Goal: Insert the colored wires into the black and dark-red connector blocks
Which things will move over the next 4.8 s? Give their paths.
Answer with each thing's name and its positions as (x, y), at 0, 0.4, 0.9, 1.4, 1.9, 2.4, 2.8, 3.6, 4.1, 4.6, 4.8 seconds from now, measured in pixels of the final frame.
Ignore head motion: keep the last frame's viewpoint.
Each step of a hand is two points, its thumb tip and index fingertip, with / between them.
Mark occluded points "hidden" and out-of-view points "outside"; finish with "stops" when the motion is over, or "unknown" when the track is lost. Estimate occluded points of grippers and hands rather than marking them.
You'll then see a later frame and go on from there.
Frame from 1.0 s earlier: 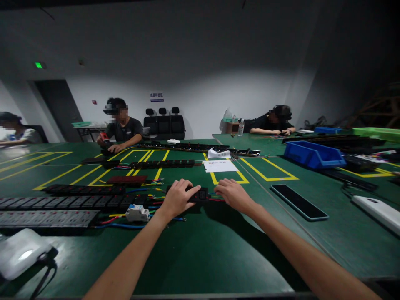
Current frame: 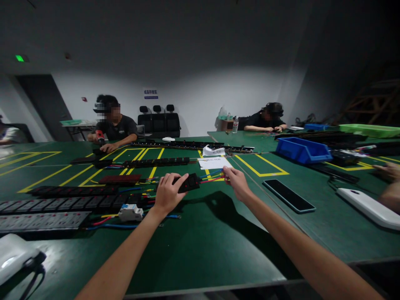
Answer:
right hand: (223, 166)/(224, 174) (223, 173)/(228, 177) (222, 171)/(224, 180) (219, 175)/(221, 182) (219, 175)/(221, 181) (220, 176)/(222, 182) (219, 175)/(221, 182) (221, 177)/(226, 182) (221, 174)/(223, 181) (223, 175)/(221, 175) (223, 176)/(220, 174)

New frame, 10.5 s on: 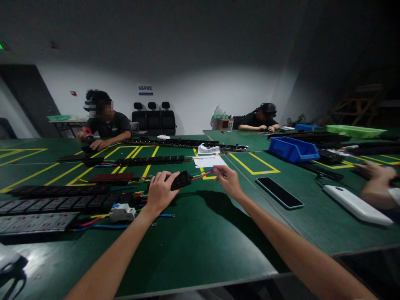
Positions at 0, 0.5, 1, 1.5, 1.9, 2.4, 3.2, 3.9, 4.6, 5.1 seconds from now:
black connector block with colored wires: (174, 182) (175, 181) (175, 182) (175, 181) (175, 183) (176, 183) (131, 161) (131, 165) (122, 165) (122, 165)
dark-red connector block with colored wires: (111, 178) (111, 178) (111, 178) (111, 178) (111, 178) (111, 178) (111, 178) (111, 178) (107, 180) (127, 174)
left hand: (178, 186)/(178, 173) (178, 186)/(178, 173) (178, 186)/(180, 173) (178, 186)/(179, 173) (178, 187)/(180, 174) (183, 191)/(184, 178) (133, 169)/(138, 165) (144, 172)/(145, 170) (122, 180)/(130, 176) (134, 181)/(140, 172)
right hand: (214, 170)/(212, 168) (214, 169)/(214, 168) (214, 171)/(214, 168) (215, 169)/(215, 165) (216, 168)/(217, 168) (216, 170)/(218, 176) (213, 175)/(212, 183) (212, 178)/(210, 186) (210, 180)/(209, 188) (208, 180)/(207, 189)

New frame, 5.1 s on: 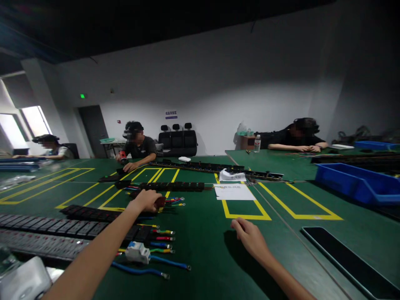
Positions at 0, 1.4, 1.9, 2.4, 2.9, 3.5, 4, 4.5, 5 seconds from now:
dark-red connector block with colored wires: (148, 203) (177, 217) stops
left hand: (153, 209)/(159, 199) (202, 219)/(203, 210) stops
right hand: (232, 220)/(231, 230) (221, 211)/(224, 217) (219, 211)/(224, 217) (219, 212)/(224, 218) (218, 213)/(222, 215) (221, 209)/(223, 212) (224, 212)/(226, 216) (222, 211)/(225, 217) (218, 214)/(222, 217)

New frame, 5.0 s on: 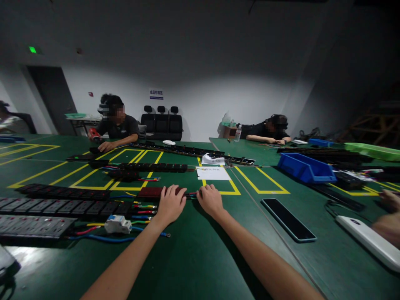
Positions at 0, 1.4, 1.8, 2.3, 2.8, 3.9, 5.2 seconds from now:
right hand: (199, 192)/(201, 194) (205, 185)/(206, 183) (206, 187)/(204, 182) (202, 190)/(201, 189) (206, 186)/(205, 194) (202, 188)/(202, 187) (202, 184)/(205, 195)

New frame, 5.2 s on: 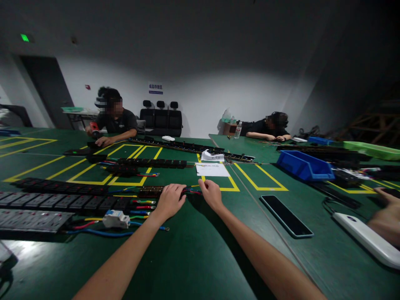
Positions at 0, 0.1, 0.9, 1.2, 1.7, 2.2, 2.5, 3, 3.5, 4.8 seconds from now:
right hand: (201, 180)/(204, 190) (206, 178)/(205, 189) (201, 184)/(205, 192) (198, 182)/(204, 188) (196, 182)/(199, 187) (205, 181)/(208, 185) (196, 187)/(205, 197) stops

